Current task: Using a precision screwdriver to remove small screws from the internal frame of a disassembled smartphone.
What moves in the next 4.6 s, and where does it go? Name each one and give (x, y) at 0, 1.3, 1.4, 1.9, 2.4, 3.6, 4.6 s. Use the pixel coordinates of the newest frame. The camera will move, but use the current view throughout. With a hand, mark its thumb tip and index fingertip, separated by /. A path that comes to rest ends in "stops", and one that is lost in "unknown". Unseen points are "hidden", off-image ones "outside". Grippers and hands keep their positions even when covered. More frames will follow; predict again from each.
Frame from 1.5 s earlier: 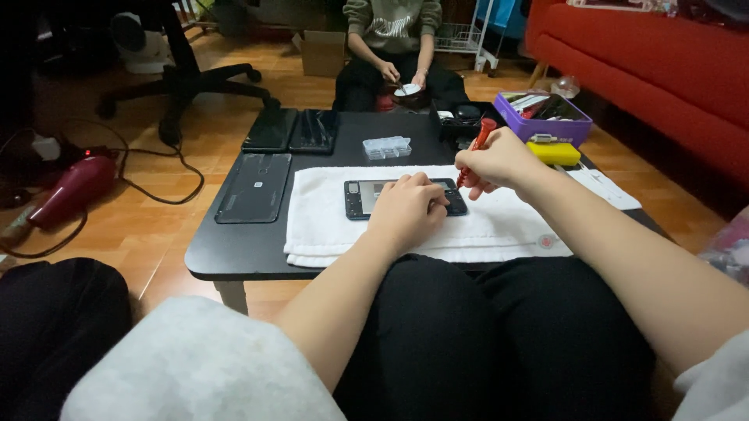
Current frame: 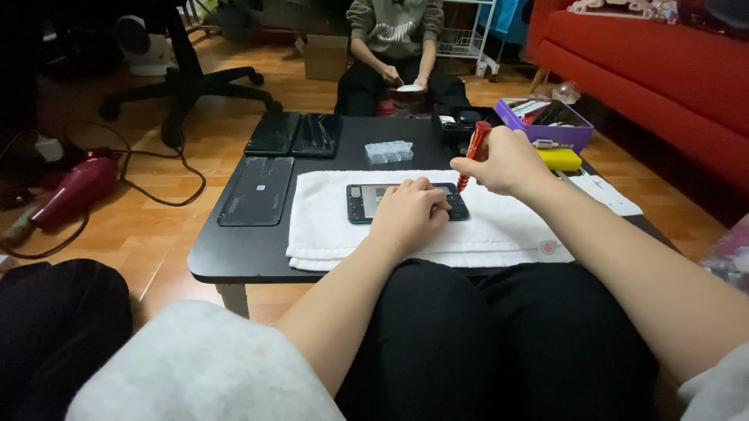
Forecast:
red precision screwdriver: (473, 154) (477, 154) (478, 152) (484, 158) (468, 154) (484, 165) (478, 170)
right hand: (465, 164)/(475, 171) (467, 169)/(476, 184) (468, 169)/(478, 181) (467, 175)/(471, 178) (452, 167)/(456, 178) (468, 175)/(468, 186) (443, 191)/(454, 197)

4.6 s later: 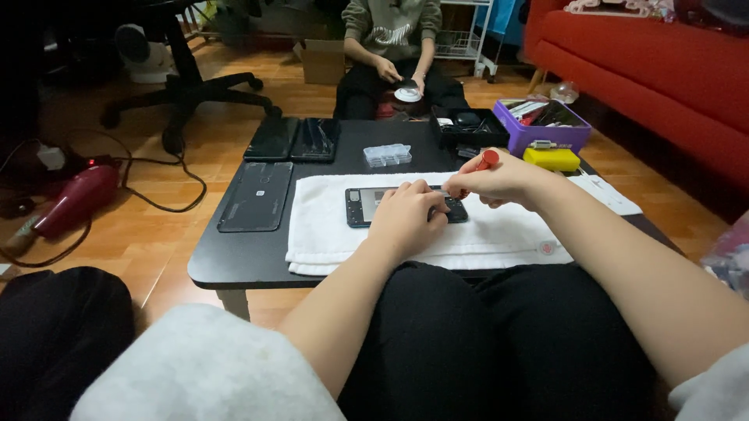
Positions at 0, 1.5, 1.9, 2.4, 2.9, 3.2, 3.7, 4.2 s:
red precision screwdriver: (476, 172) (485, 169) (481, 168) (482, 166) (480, 169) (476, 176) (486, 162) (477, 150)
right hand: (442, 193)/(452, 199) (462, 186)/(478, 196) (460, 197)/(466, 187) (457, 167)/(458, 187) (456, 196)/(460, 193) (449, 201)/(455, 205) (460, 180)/(482, 190) (458, 177)/(469, 176)

